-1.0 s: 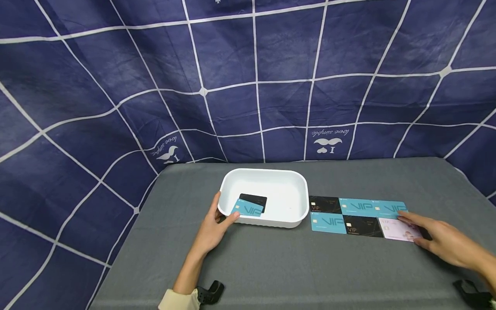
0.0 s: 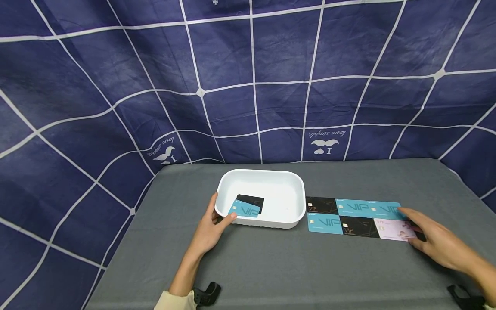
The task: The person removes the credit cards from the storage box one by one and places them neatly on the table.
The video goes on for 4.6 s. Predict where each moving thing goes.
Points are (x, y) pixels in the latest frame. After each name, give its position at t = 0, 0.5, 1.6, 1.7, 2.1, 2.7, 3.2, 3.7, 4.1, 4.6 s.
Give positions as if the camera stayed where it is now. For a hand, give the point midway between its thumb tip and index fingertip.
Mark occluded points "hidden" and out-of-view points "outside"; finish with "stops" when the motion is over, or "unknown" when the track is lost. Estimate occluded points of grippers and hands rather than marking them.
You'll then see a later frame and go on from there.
right hand: (405, 224) (402, 223) (276, 210) (262, 208) (237, 207) (239, 198) (244, 199) stops

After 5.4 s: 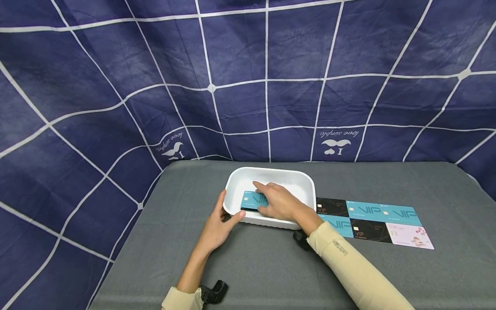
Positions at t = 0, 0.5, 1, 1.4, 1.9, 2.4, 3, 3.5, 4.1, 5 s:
teal VIP card: (257, 201) (268, 199) (286, 201) (312, 215) (347, 235) (346, 248) stops
right hand: (253, 197) (266, 195) (284, 195) (309, 210) (344, 233) (341, 244) (336, 247) stops

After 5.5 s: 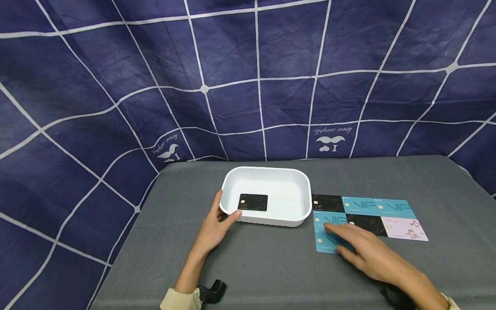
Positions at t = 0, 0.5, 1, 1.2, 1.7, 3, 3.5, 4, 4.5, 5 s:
black VIP card: (253, 202) (253, 202) (253, 202) (253, 202) (253, 202) (252, 202) (250, 198) (250, 191) (250, 193) (271, 201)
right hand: (330, 242) (317, 239) (286, 222) (272, 213) (246, 194) (249, 200) (247, 197) (246, 192) (248, 194) (269, 202)

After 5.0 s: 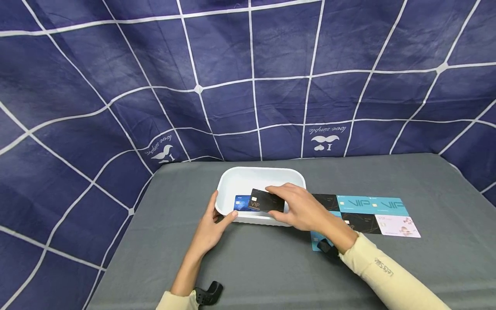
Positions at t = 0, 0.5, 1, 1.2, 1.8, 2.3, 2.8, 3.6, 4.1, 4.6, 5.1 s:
black VIP card: (267, 201) (323, 216) (351, 234) (357, 237) (368, 244) stops
right hand: (265, 202) (323, 219) (351, 235) (358, 240) (370, 247) (369, 246) (369, 246) (340, 244) (288, 225) (247, 205) (240, 201)

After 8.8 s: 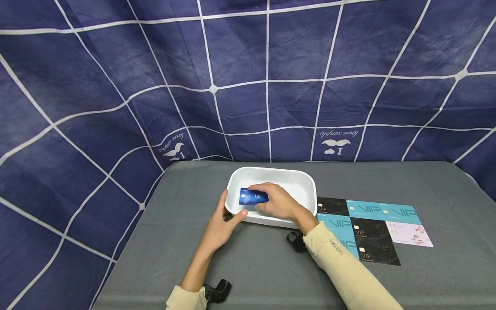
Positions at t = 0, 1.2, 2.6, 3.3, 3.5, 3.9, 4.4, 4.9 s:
dark blue VIP card: (254, 197) (327, 213) (426, 257) (429, 259) (429, 258) (427, 258) (438, 256) (438, 256)
right hand: (249, 199) (320, 217) (416, 259) (420, 259) (419, 258) (422, 256) (418, 250) (364, 210)

